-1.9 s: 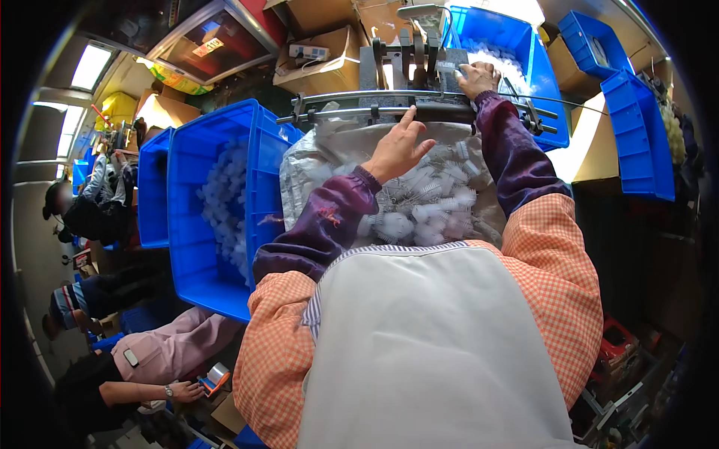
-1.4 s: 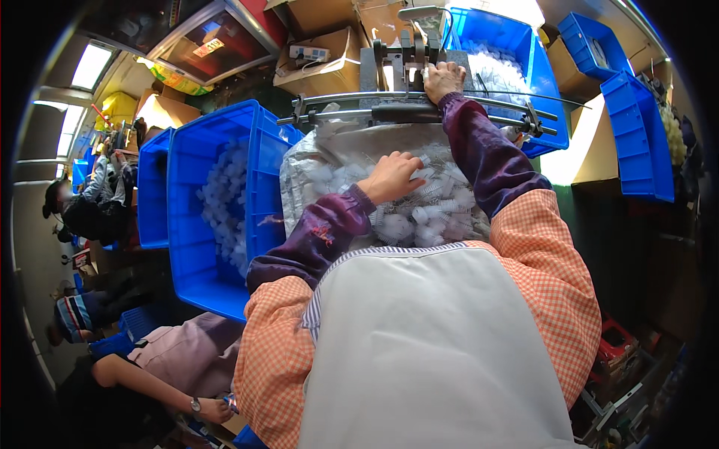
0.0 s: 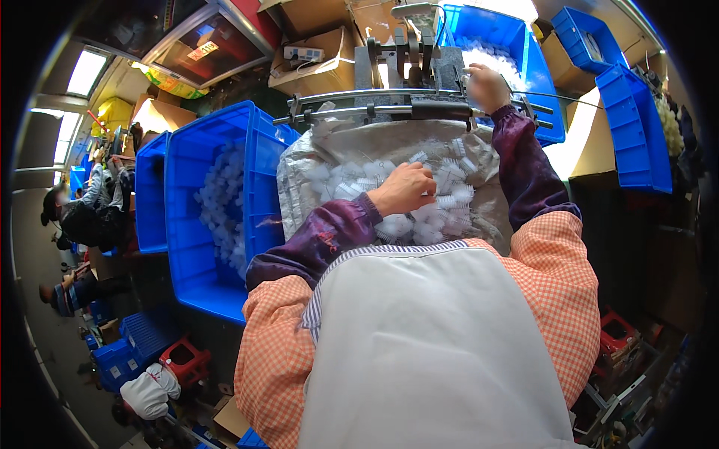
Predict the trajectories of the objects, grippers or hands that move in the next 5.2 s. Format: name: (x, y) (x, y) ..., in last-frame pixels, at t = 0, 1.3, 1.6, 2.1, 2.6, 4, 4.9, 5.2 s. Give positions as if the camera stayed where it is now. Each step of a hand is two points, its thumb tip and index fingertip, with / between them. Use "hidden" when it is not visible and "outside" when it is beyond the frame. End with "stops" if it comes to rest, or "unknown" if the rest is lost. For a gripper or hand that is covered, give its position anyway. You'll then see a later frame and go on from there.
small white bristle brush: hidden (407, 134) (378, 132) (449, 76) (442, 65) (422, 67) (502, 51) hidden
machine sliding carriage with black sleeve: (442, 111) (442, 111) (442, 111) (442, 111) (441, 111) (399, 110) (442, 110) (442, 110)
left hand: (432, 201)/(431, 193) (341, 164)/(340, 158) (363, 158)/(359, 151) (335, 164)/(321, 161) (348, 175)/(339, 168) (367, 152)/(387, 132) (370, 153)/(381, 134) (367, 152)/(377, 135)
right hand: (467, 79)/(467, 70) (416, 147)/(406, 136) (389, 155)/(376, 133) (452, 77)/(454, 72) (444, 67)/(445, 62) (425, 72)/(429, 66) (500, 52)/(507, 51) (496, 53)/(493, 66)

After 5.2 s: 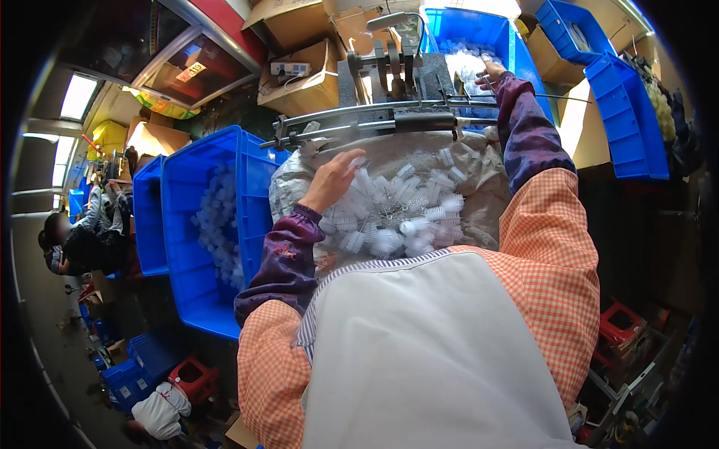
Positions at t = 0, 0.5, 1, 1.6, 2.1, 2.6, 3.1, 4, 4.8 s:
small white bristle brush: (359, 162) (328, 164) (373, 144) (423, 70) (424, 72) (422, 72) (422, 73) (413, 79) hidden
small white bristle brush: hidden hidden hidden hidden (347, 161) (341, 161) (336, 156) (317, 142) (395, 132)
machine sliding carriage with black sleeve: (425, 122) (425, 122) (425, 122) (428, 119) (428, 120) (427, 120) (427, 120) (403, 124) (423, 120)
left hand: (355, 170)/(362, 152) (342, 159)/(342, 149) (365, 158)/(361, 143) (346, 182)/(336, 181) (353, 164)/(342, 166) (346, 163)/(343, 156) (337, 159)/(337, 151) (323, 144)/(324, 135) (384, 136)/(383, 130)
right hand: (479, 55)/(478, 69) (497, 56)/(509, 51) (383, 155)/(371, 141) (431, 76)/(428, 70) (425, 74)/(426, 69) (425, 75)/(427, 70) (422, 74)/(424, 70) (416, 84)/(421, 78) (409, 129)/(395, 116)

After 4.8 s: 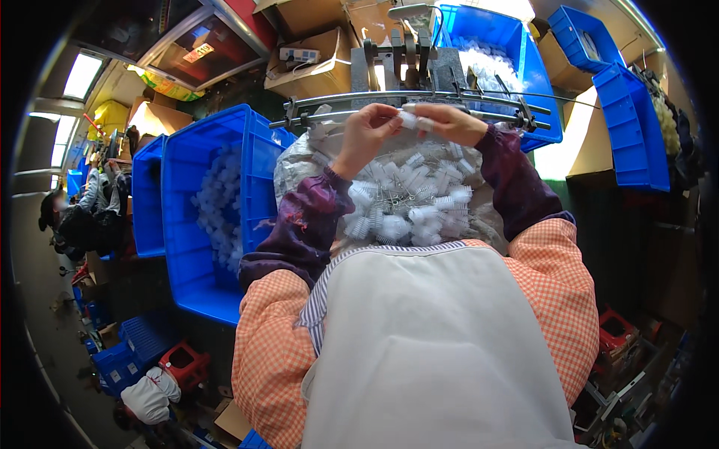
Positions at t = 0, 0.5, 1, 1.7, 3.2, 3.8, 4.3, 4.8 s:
small white bristle brush: (409, 119) (438, 66) (437, 65) (439, 66) hidden hidden hidden hidden
small white bristle brush: hidden hidden (357, 143) (361, 145) (408, 120) (441, 65) stops
left hand: (398, 121)/(397, 115) (373, 157)/(372, 152) (355, 136)/(357, 131) (358, 135)/(358, 130) (399, 119)/(397, 111) (340, 156)/(326, 146) (343, 147)/(327, 139) (364, 155)/(356, 148)
right hand: (423, 117)/(410, 104) (441, 69)/(441, 64) (439, 67)/(440, 64) (443, 69)/(447, 63) (438, 95)/(434, 79) (445, 69)/(443, 63) (440, 66)/(440, 62) (440, 66)/(444, 60)

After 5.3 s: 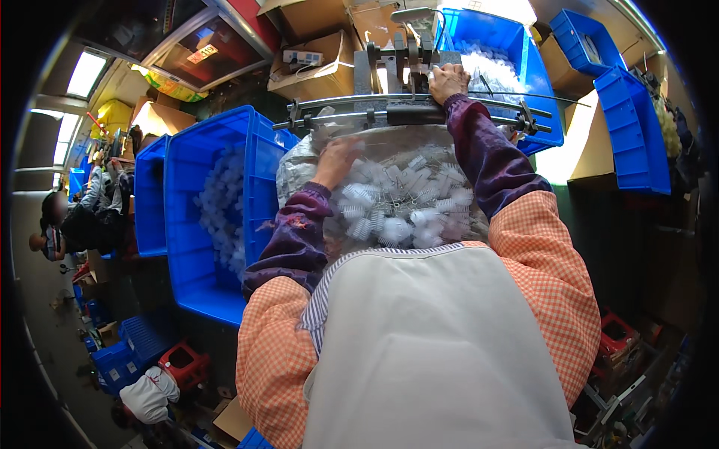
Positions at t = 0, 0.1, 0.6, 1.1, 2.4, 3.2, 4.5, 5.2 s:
small white bristle brush: (430, 73) (422, 74) (454, 71) hidden hidden hidden hidden hidden
small white bristle brush: (358, 145) (359, 144) (362, 138) (408, 125) (442, 72) (431, 71) hidden hidden
machine sliding carriage with black sleeve: (416, 114) (404, 115) (439, 115) (438, 115) (440, 115) (423, 115) (439, 115) (439, 116)
left hand: (358, 153)/(360, 141) (356, 152)/(360, 140) (356, 143)/(365, 128) (403, 130)/(406, 115) (361, 148)/(353, 147) (339, 164)/(339, 154) (353, 169)/(350, 160) (347, 160)/(347, 155)
right hand: (431, 78)/(436, 74) (424, 77)/(429, 73) (457, 76)/(456, 69) (440, 106)/(434, 90) (451, 76)/(455, 68) (438, 79)/(444, 73) (442, 72)/(444, 68) (442, 73)/(445, 67)

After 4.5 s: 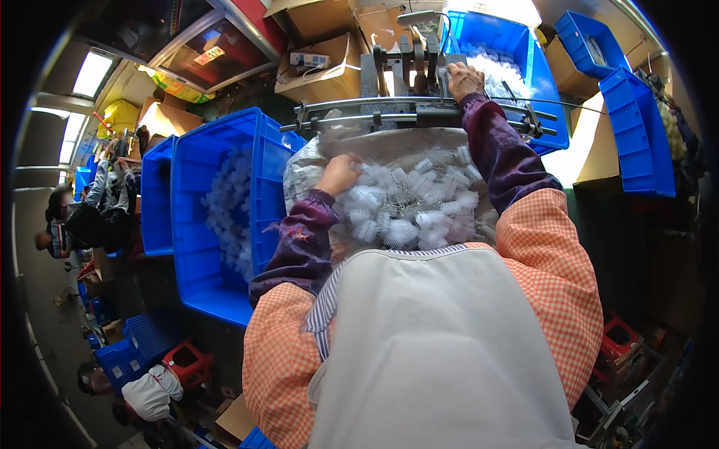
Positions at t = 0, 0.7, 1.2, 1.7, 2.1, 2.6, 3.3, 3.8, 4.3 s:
small white bristle brush: (446, 71) (446, 72) (443, 72) (443, 72) (446, 74) (425, 77) (489, 53) hidden hidden
small white bristle brush: hidden hidden hidden hidden hidden hidden (395, 138) (440, 86) (443, 72)
machine sliding carriage with black sleeve: (445, 117) (445, 118) (443, 117) (444, 117) (444, 118) (404, 118) (446, 117) stops
left hand: (359, 170)/(356, 162) (354, 161)/(353, 156) (350, 160)/(349, 154) (352, 161)/(351, 155) (351, 161)/(349, 154) (348, 152)/(348, 147) (386, 140)/(388, 131) (404, 162)/(398, 147) (397, 180)/(398, 176)
right hand: (448, 74)/(450, 70) (448, 75)/(451, 70) (446, 73)/(449, 69) (445, 74)/(448, 69) (453, 77)/(459, 72) (429, 80)/(434, 75) (489, 69)/(496, 62) (440, 91)/(438, 84) (445, 74)/(447, 69)

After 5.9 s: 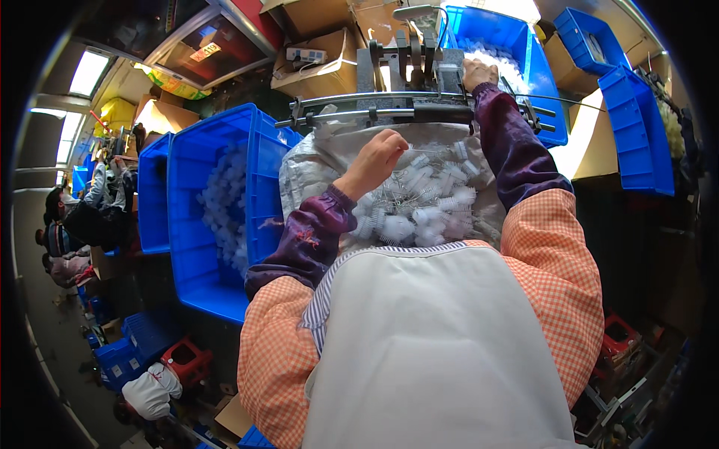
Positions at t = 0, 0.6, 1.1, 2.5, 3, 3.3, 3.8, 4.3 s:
small white bristle brush: (404, 150) (446, 78) (442, 69) (424, 72) (458, 70) (483, 60) hidden hidden
small white bristle brush: hidden hidden hidden (364, 164) (385, 156) (391, 167) (408, 153) (446, 69)
machine sliding carriage with black sleeve: (443, 113) (441, 113) (441, 112) (400, 113) (442, 112) stops
left hand: (401, 150)/(402, 146) (409, 162)/(404, 146) (400, 186)/(397, 183) (359, 171)/(354, 169) (372, 153)/(370, 152) (402, 166)/(403, 163) (432, 185)/(440, 181) (392, 180)/(383, 171)
right hand: (466, 69)/(469, 66) (446, 83)/(445, 76) (444, 69)/(446, 65) (426, 74)/(432, 69) (460, 73)/(460, 67) (489, 66)/(491, 60) (415, 150)/(414, 155) (451, 70)/(448, 64)

